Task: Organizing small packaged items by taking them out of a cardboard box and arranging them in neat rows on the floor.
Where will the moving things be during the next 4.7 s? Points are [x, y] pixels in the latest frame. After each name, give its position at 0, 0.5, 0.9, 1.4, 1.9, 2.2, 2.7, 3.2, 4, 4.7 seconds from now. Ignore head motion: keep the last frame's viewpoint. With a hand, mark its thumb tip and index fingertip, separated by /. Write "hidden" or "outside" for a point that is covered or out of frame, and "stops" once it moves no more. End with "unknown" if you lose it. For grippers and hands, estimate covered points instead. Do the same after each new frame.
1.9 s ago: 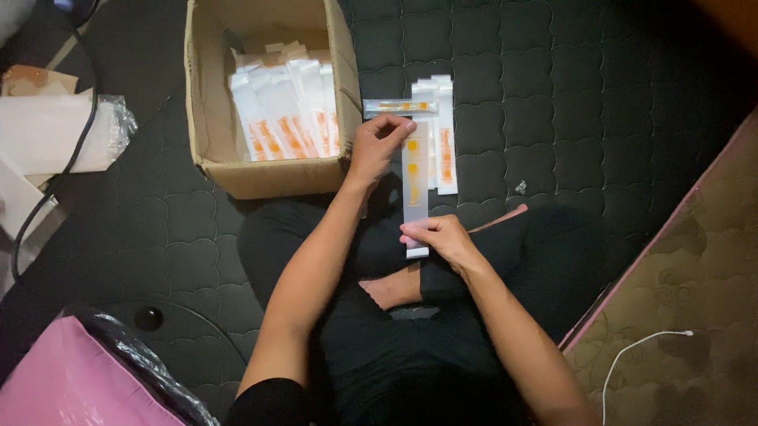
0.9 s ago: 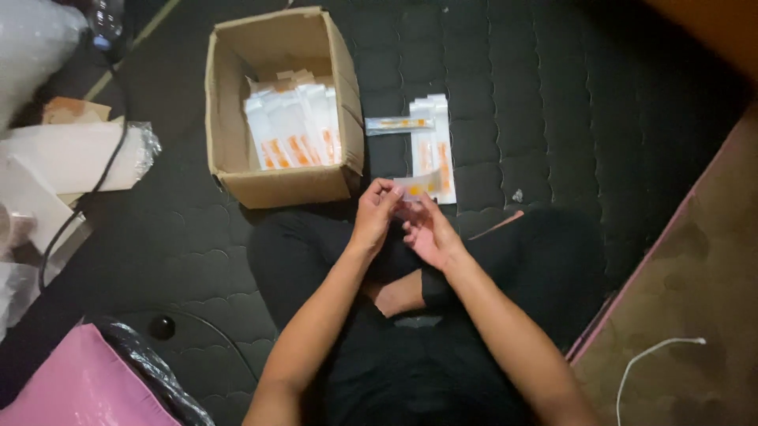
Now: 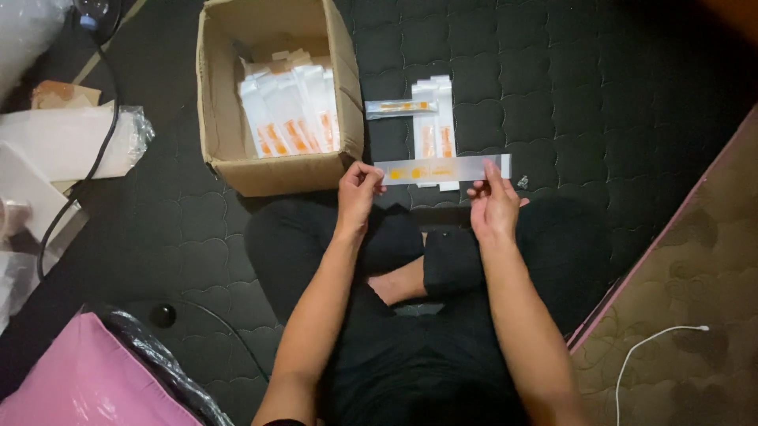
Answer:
translucent plastic sleeve with orange print: [442, 170] [441, 168] [455, 175] [430, 195] [423, 189] [420, 185] [421, 185] [421, 197] [413, 190] [419, 208]
left hand: [380, 173]/[380, 175] [381, 172]/[380, 173] [394, 193]/[395, 188] [437, 173]/[431, 176] [426, 129]/[417, 138] [425, 127]/[416, 135] [424, 128]/[418, 135] [419, 150]/[410, 150] [418, 147]/[416, 146] [418, 146]/[419, 146]
right hand: [490, 162]/[490, 167] [489, 162]/[490, 169] [503, 155]/[500, 157] [425, 184]/[429, 189] [427, 243]/[425, 240] [425, 249]/[422, 248] [424, 249]/[421, 250] [425, 245]/[426, 245] [412, 183]/[410, 173] [410, 256]/[405, 252]

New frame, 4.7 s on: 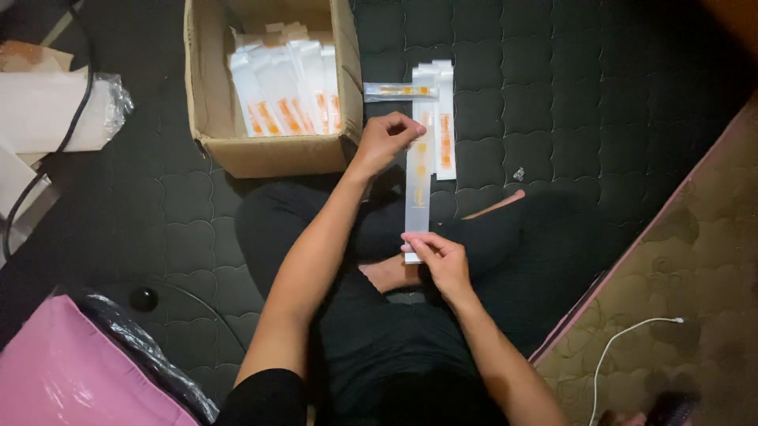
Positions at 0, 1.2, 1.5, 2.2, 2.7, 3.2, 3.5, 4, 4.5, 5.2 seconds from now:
translucent plastic sleeve with orange print: [418, 195] [463, 163] [456, 175] [443, 160] [442, 157] [442, 157] [450, 157] [432, 191] [414, 173] [411, 181]
left hand: [421, 133]/[421, 133] [390, 144]/[389, 139] [399, 164]/[400, 160] [380, 157]/[381, 156] [379, 155]/[379, 155] [379, 155]/[379, 154] [385, 172]/[384, 170] [426, 169]/[427, 163] [413, 116]/[410, 119] [409, 129]/[408, 131]
right hand: [407, 243]/[402, 240] [502, 188]/[556, 163] [409, 168]/[404, 177] [481, 151]/[479, 152] [478, 151]/[475, 149] [477, 150]/[476, 149] [481, 149]/[484, 147] [428, 168]/[432, 170] [407, 217]/[410, 220] [406, 240]/[402, 236]

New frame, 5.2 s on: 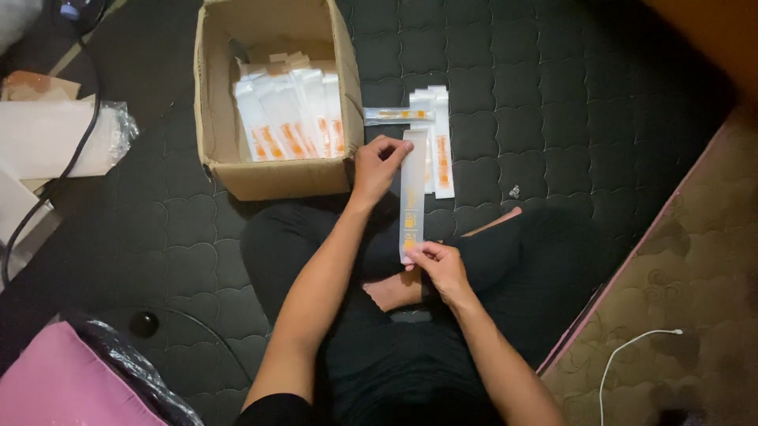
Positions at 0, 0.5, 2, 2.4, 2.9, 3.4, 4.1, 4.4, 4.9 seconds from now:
translucent plastic sleeve with orange print: [412, 196] [410, 198] [457, 233] [407, 193] [406, 179] [413, 178] [435, 201] [413, 206] [404, 219]
left hand: [408, 146]/[408, 148] [408, 147]/[405, 148] [394, 233]/[394, 242] [344, 201]/[344, 208] [353, 187]/[349, 191] [363, 191]/[359, 193] [423, 182]/[420, 173] [405, 154]/[403, 157] [395, 155]/[393, 158]
right hand: [408, 255]/[404, 251] [408, 254]/[406, 251] [406, 227]/[410, 231] [446, 186]/[448, 187] [462, 171]/[463, 175] [465, 170]/[466, 172] [427, 191]/[432, 191] [406, 206]/[410, 208] [407, 270]/[405, 264]

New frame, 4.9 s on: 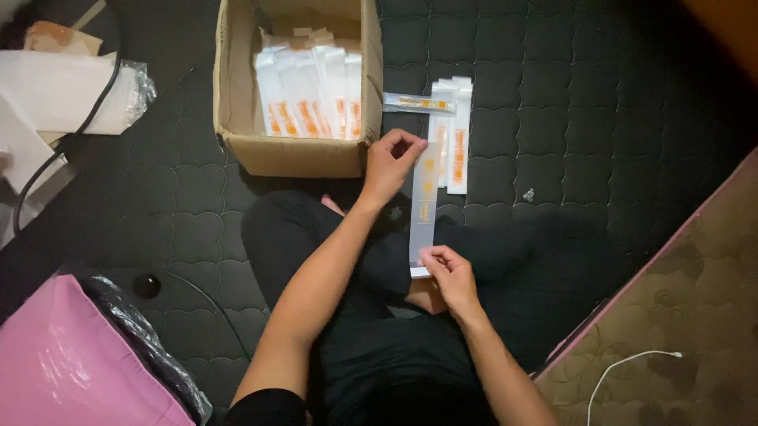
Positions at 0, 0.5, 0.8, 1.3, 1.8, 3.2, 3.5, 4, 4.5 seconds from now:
translucent plastic sleeve with orange print: [424, 208] [429, 220] [449, 201] [417, 200] [413, 198] [447, 124] [450, 122] [431, 145] [433, 147]
left hand: [423, 143]/[420, 146] [428, 163]/[427, 163] [428, 169]/[438, 151] [434, 158]/[433, 163] [417, 140]/[419, 143] [402, 110]/[408, 90] [397, 100]/[396, 97] [414, 115]/[416, 106] [418, 116]/[416, 103]
right hand: [422, 259]/[420, 253] [425, 269]/[426, 269] [499, 187]/[448, 185] [430, 192]/[419, 188] [421, 262]/[410, 262] [457, 134]/[456, 126] [461, 126]/[461, 119] [430, 151]/[436, 138] [433, 155]/[445, 138]

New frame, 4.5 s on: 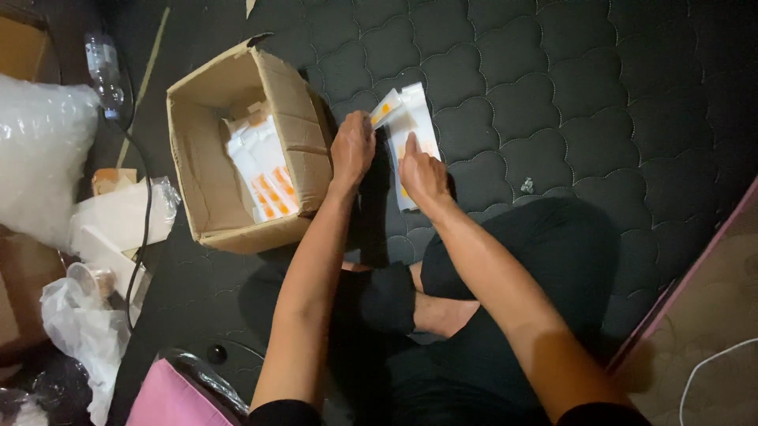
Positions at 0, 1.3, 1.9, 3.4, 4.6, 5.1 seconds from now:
translucent plastic sleeve with orange print: hidden hidden [285, 156] [295, 223] [374, 213] [424, 217]
left hand: [373, 127]/[365, 116] [208, 147]/[201, 126] [211, 146]/[189, 125] [255, 222]/[259, 224] [317, 227]/[320, 224] [386, 268]/[385, 260]
right hand: [403, 161]/[413, 136] [225, 175]/[218, 168] [282, 121]/[292, 117] [295, 221]/[296, 216] [438, 199]/[436, 188] [448, 175]/[450, 170]

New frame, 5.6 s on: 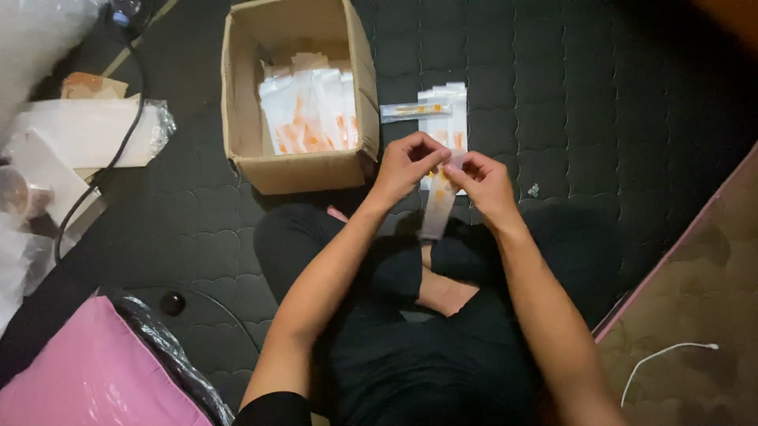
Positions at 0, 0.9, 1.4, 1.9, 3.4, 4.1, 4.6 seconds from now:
translucent plastic sleeve with orange print: [442, 195] [431, 211] [429, 210] [430, 210] [440, 177] [444, 182] [458, 190]
left hand: [448, 155]/[446, 152] [428, 152]/[425, 150] [428, 152]/[425, 151] [425, 150]/[424, 149] [379, 183]/[377, 185] [380, 186]/[382, 187] [422, 246]/[426, 229]
right hand: [444, 170]/[447, 166] [428, 251]/[428, 246] [426, 251]/[426, 246] [428, 250]/[427, 245] [475, 174]/[479, 176] [482, 180]/[489, 182] [460, 166]/[466, 161]

